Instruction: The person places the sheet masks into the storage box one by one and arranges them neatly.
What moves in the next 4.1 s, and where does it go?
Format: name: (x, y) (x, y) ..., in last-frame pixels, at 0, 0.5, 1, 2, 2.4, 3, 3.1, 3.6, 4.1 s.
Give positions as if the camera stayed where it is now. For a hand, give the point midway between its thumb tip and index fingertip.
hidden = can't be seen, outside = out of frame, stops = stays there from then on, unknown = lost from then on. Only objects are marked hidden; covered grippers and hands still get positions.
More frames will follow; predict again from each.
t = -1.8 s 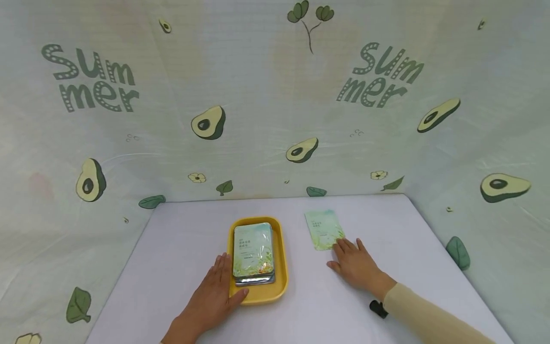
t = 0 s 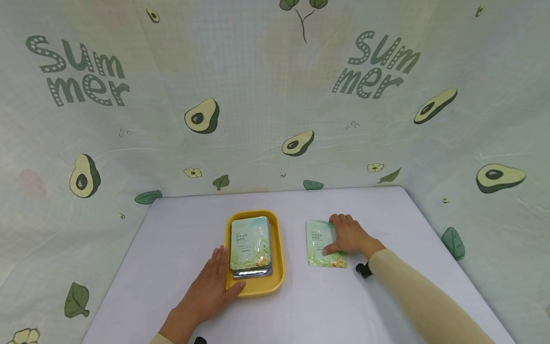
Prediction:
light green sheet mask packet: (326, 244) (326, 238) (330, 239) (321, 234) (309, 230) (278, 233) (274, 234) (257, 237) (249, 240)
right hand: (329, 240) (332, 227) (333, 227) (328, 221) (316, 217) (285, 221) (280, 223) (263, 224) (254, 227)

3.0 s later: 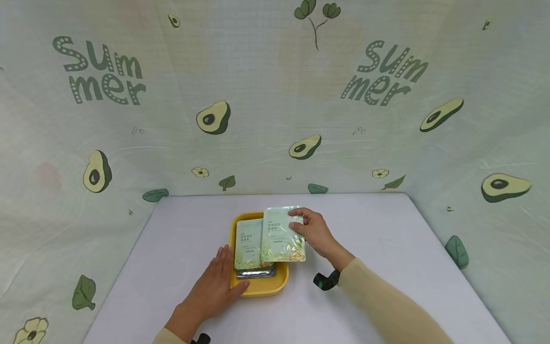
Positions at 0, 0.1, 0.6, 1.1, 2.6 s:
light green sheet mask packet: (284, 234) (279, 235) (262, 237) (254, 240) (255, 242)
right hand: (290, 222) (285, 224) (268, 225) (260, 228) (270, 226)

